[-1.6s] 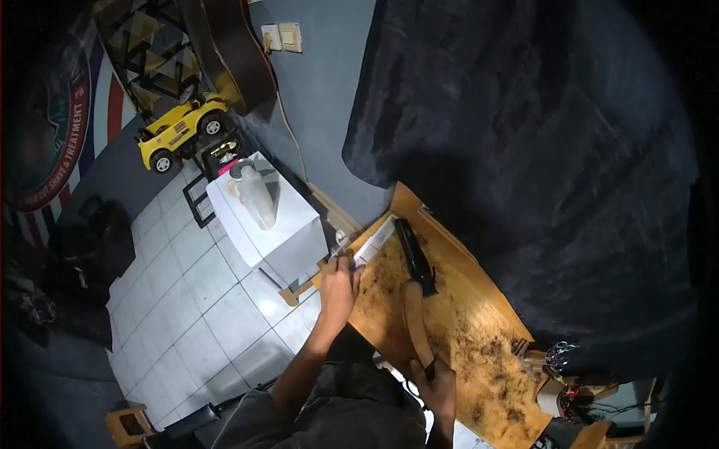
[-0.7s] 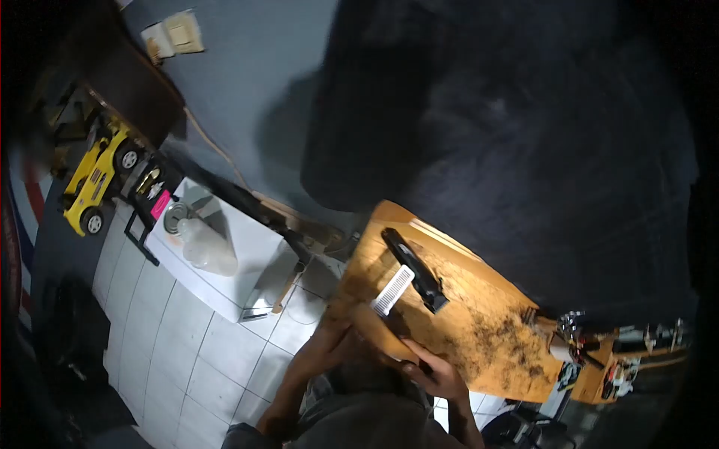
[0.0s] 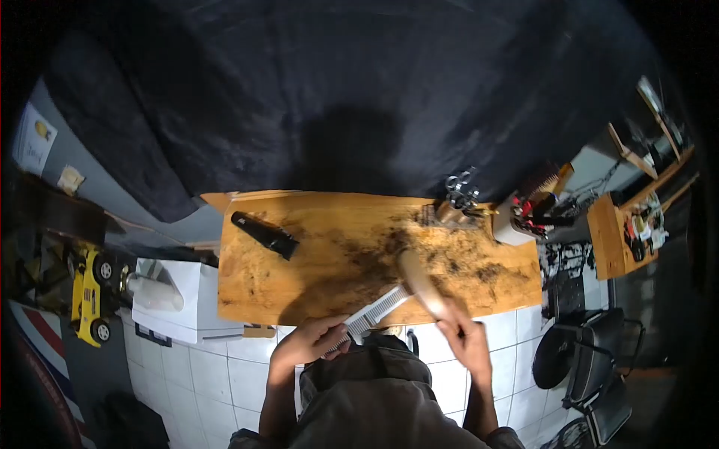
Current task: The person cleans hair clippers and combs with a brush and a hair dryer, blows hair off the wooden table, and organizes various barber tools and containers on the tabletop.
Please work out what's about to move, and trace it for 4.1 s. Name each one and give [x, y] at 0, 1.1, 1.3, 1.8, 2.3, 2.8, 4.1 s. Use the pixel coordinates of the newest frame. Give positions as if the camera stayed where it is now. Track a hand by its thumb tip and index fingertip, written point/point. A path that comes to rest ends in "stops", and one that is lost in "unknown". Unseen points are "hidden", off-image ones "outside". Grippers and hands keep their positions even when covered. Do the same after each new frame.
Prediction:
wooden hand brush: [424, 286] [434, 321] [432, 295] [449, 269] [407, 279] [375, 299] [547, 281]
white comb: [374, 312] [419, 285] [427, 301] [399, 295] [380, 281] [358, 282] [531, 250]
left hand: [344, 330]/[354, 331] [420, 320]/[426, 318] [405, 336]/[417, 323] [377, 321]/[385, 311] [342, 284]/[359, 300] [320, 282]/[350, 310] [527, 280]/[522, 251]
right hand: [436, 327]/[444, 302] [454, 353]/[454, 334] [454, 328]/[452, 314] [462, 309]/[466, 295] [412, 318]/[426, 300] [377, 338]/[392, 320] [534, 315]/[544, 299]

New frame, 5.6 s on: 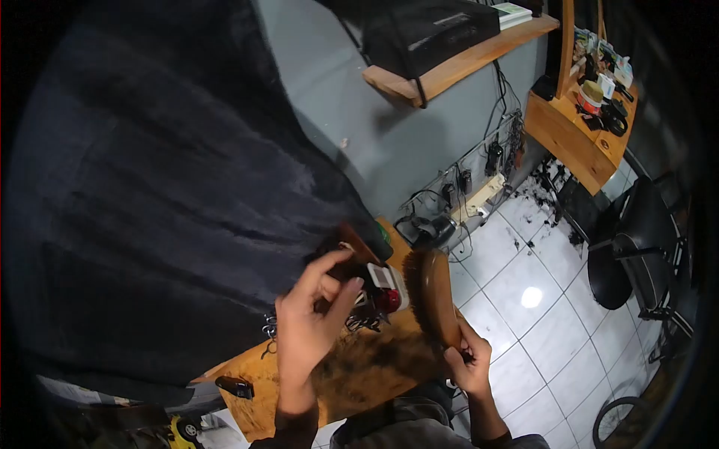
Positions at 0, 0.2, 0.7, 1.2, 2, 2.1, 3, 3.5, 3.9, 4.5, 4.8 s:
wooden hand brush: [436, 301] [438, 331] [272, 393] [224, 382] [265, 446] [268, 440] [312, 429] [321, 429] [311, 436] [303, 422] [307, 418]
black hair clipper: [235, 386] [235, 386] [235, 386] [230, 388] [255, 409] [258, 409] [260, 405] [264, 403] stops
left hand: [354, 285]/[345, 258] [340, 339]/[332, 329] [264, 411]/[262, 409] [239, 421]/[238, 414] [241, 404]/[257, 410] [244, 406]/[263, 416] [240, 403]/[252, 388] [244, 401]/[265, 396] [242, 398]/[259, 391] stops
right hand: [440, 353]/[451, 321] [423, 382]/[435, 352] [284, 422]/[294, 398] [246, 398]/[235, 383] outside outside/[285, 448] outside/[329, 442] outside/[332, 440] outside/[322, 443] [310, 448]/[320, 433] [309, 446]/[324, 431]

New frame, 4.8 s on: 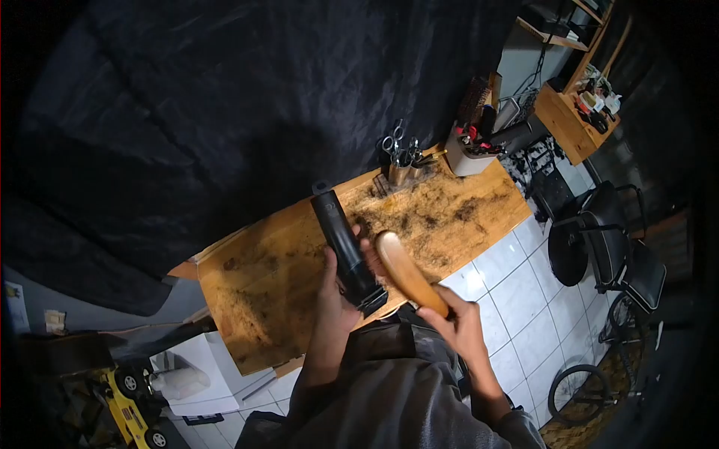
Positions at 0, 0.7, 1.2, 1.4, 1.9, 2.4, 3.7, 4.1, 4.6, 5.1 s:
wooden hand brush: [410, 276] [391, 308] [409, 279] [402, 279] [390, 290] [433, 255] [475, 232] [484, 220] [495, 202] [508, 223]
black hair clipper: [347, 250] [334, 254] [339, 256] [336, 258] [353, 252] [385, 280] [435, 252] [447, 249] [446, 233] [444, 238]
left hand: [319, 250]/[355, 231] [319, 244]/[347, 245] [312, 247]/[344, 238] [302, 249]/[346, 242] [329, 252]/[359, 244] [381, 272]/[400, 282] [430, 236]/[444, 239] [446, 235]/[448, 238] [446, 230]/[458, 231] [447, 261]/[458, 245]
right hand: [417, 319]/[430, 294] [406, 336]/[420, 306] [415, 326]/[419, 301] [410, 317]/[415, 295] [406, 320]/[418, 291] [441, 293]/[448, 266] [485, 261]/[491, 250] [494, 255]/[501, 239] [505, 230]/[516, 225] [503, 258]/[519, 248]

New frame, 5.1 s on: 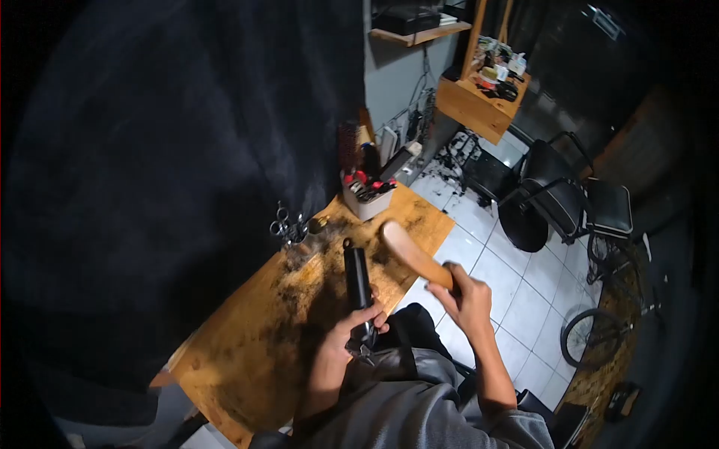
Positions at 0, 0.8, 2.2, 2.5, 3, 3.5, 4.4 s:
wooden hand brush: [417, 257] [519, 233] [470, 116] [445, 127] [432, 130] [427, 130] hidden
black hair clipper: [358, 294] [500, 229] [451, 129] [438, 128] [420, 142] [418, 135] [407, 138]
left hand: [366, 316]/[376, 294] [507, 234]/[503, 240] [456, 125]/[451, 130] [443, 123]/[438, 130] [425, 138]/[413, 140] [424, 133]/[413, 135] [419, 144]/[405, 141]
right hand: [421, 294]/[438, 276] [523, 251]/[528, 244] [468, 125]/[468, 130] [447, 141]/[445, 140] [433, 145]/[437, 141] [429, 145]/[433, 142] [456, 109]/[447, 109]

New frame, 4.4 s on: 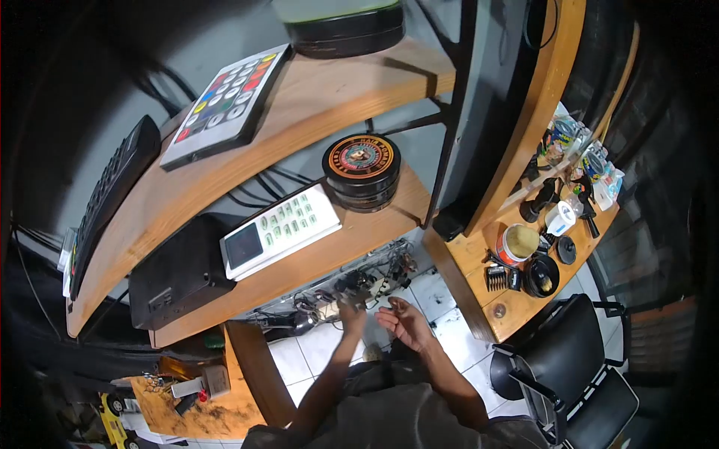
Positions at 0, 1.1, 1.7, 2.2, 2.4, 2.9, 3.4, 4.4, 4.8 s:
wooden hand brush: hidden [395, 286] [392, 281] [395, 277] [393, 286] [329, 356] [257, 385] [205, 392] [251, 440]
white comb: [188, 387] [188, 387] [188, 387] [188, 387] [188, 387] [188, 387] [188, 387] outside outside
white container of combs and brushes: [212, 382] [212, 382] [212, 382] [212, 382] [212, 382] [212, 382] [212, 381] outside outside
left hand: [360, 303]/[347, 292] [383, 269]/[379, 260] [382, 273]/[379, 262] [388, 271]/[384, 267] [392, 291]/[389, 284] [310, 397]/[296, 386] [218, 390]/[188, 391] outside outside
right hand: [398, 308]/[388, 300] [391, 287]/[397, 304] [392, 288]/[396, 304] [393, 284]/[396, 297] [393, 290]/[381, 300] [348, 368]/[333, 362] [277, 400]/[272, 384] [227, 399]/[209, 386] [260, 441]/[255, 439]

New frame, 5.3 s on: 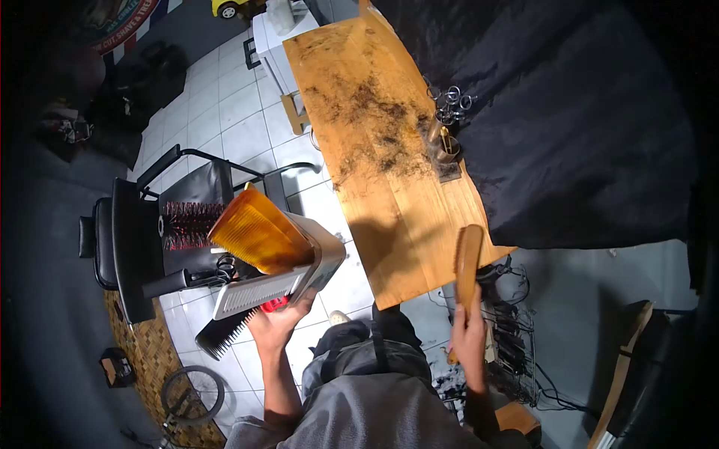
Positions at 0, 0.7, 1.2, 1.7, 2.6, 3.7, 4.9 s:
wooden hand brush: [466, 272] [460, 242] [321, 286] [356, 247] [424, 202] [330, 198] [435, 180]
white comb: [262, 291] [272, 318] [463, 248] [518, 237] hidden hidden hidden
white container of combs and brushes: [300, 265] [309, 286] [439, 253] [480, 231] [467, 215] stops
holder with scissors: [446, 137] [446, 137] [446, 137] [446, 137] [435, 131] [349, 81] [281, 140]
left hand: [310, 291]/[284, 270] [316, 320]/[287, 289] [452, 281]/[432, 249] [486, 249]/[473, 206] [428, 133]/[417, 125] [357, 83]/[345, 83] [279, 146]/[277, 120]
right hand: [458, 309]/[471, 288] [454, 274]/[462, 255] [361, 295]/[360, 273] [369, 297]/[374, 269] [395, 234]/[425, 229] [331, 236]/[347, 206] [416, 209]/[449, 189]

